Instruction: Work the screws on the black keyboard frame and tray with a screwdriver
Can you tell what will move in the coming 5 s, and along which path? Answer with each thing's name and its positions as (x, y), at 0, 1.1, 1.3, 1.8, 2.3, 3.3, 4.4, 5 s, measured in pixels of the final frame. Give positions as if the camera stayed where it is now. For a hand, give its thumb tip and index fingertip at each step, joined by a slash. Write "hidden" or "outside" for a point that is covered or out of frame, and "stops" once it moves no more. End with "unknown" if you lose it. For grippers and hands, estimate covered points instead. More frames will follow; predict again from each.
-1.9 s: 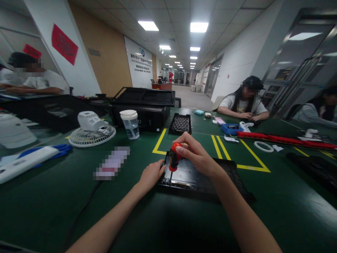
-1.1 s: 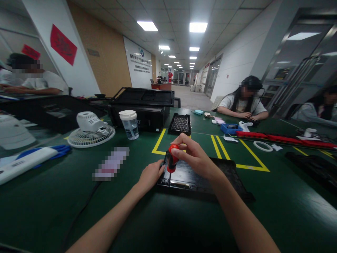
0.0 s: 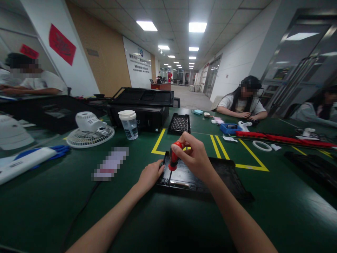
right hand: (174, 145)/(179, 150) (174, 144)/(183, 152) (174, 145)/(183, 153) (171, 144)/(177, 145) (171, 144)/(170, 146) (175, 140)/(166, 143) (176, 140)/(169, 142) (176, 140)/(169, 142)

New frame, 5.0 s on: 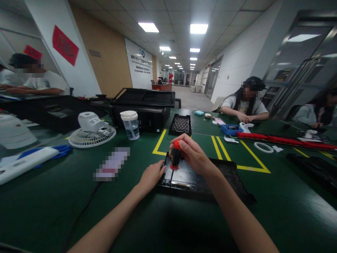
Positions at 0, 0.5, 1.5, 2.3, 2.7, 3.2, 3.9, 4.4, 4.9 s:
right hand: (180, 142)/(173, 143) (180, 142)/(174, 143) (179, 144)/(177, 145) (178, 144)/(181, 146) (177, 145)/(180, 147) (177, 144)/(183, 148) (177, 144)/(185, 150) (178, 143)/(186, 150) (178, 143)/(188, 152)

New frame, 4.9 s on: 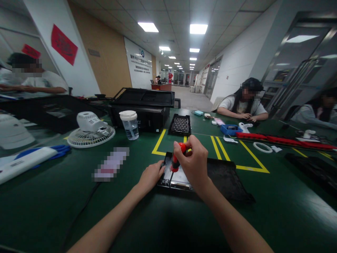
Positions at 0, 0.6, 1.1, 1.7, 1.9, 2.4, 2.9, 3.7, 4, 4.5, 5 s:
right hand: (177, 143)/(187, 152) (176, 144)/(185, 155) (179, 145)/(184, 150) (180, 143)/(173, 152) (182, 145)/(174, 149) (181, 148)/(174, 148) (180, 149)/(174, 147) (178, 151)/(177, 147) stops

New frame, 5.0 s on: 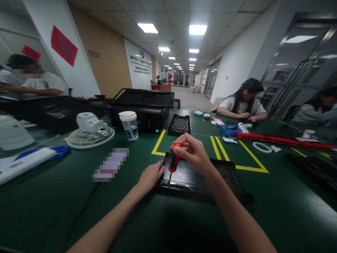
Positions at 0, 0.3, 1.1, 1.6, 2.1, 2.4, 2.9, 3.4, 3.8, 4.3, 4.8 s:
right hand: (175, 150)/(176, 148) (172, 150)/(175, 149) (170, 148)/(177, 151) (171, 146)/(181, 151) (172, 146)/(182, 153) (171, 146)/(183, 153) (174, 144)/(185, 154) (172, 148)/(182, 157) (172, 146)/(179, 146) (175, 150)/(177, 154) (181, 146)/(174, 151)

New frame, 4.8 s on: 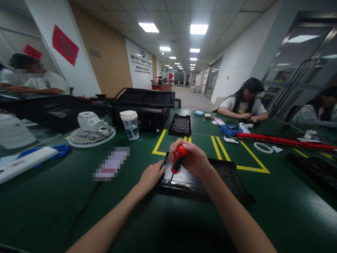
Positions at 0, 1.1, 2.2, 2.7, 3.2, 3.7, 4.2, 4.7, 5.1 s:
right hand: (183, 145)/(176, 151) (183, 144)/(174, 146) (183, 145)/(178, 146) (182, 146)/(181, 146) (181, 146)/(181, 146) (179, 147)/(181, 147) (179, 147)/(181, 147) (179, 147)/(183, 149) (178, 148)/(184, 149)

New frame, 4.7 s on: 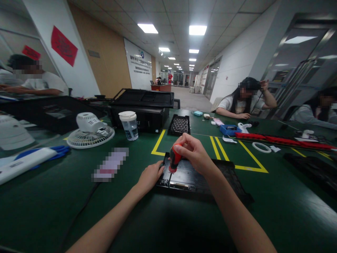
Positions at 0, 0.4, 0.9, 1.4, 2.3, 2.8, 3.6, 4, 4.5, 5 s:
right hand: (175, 147)/(180, 148) (174, 148)/(181, 149) (173, 148)/(183, 151) (170, 147)/(183, 151) (169, 146)/(181, 150) (172, 144)/(183, 151) (169, 147)/(177, 145) (171, 149)/(172, 151) (178, 145)/(170, 148) (176, 145)/(169, 149)

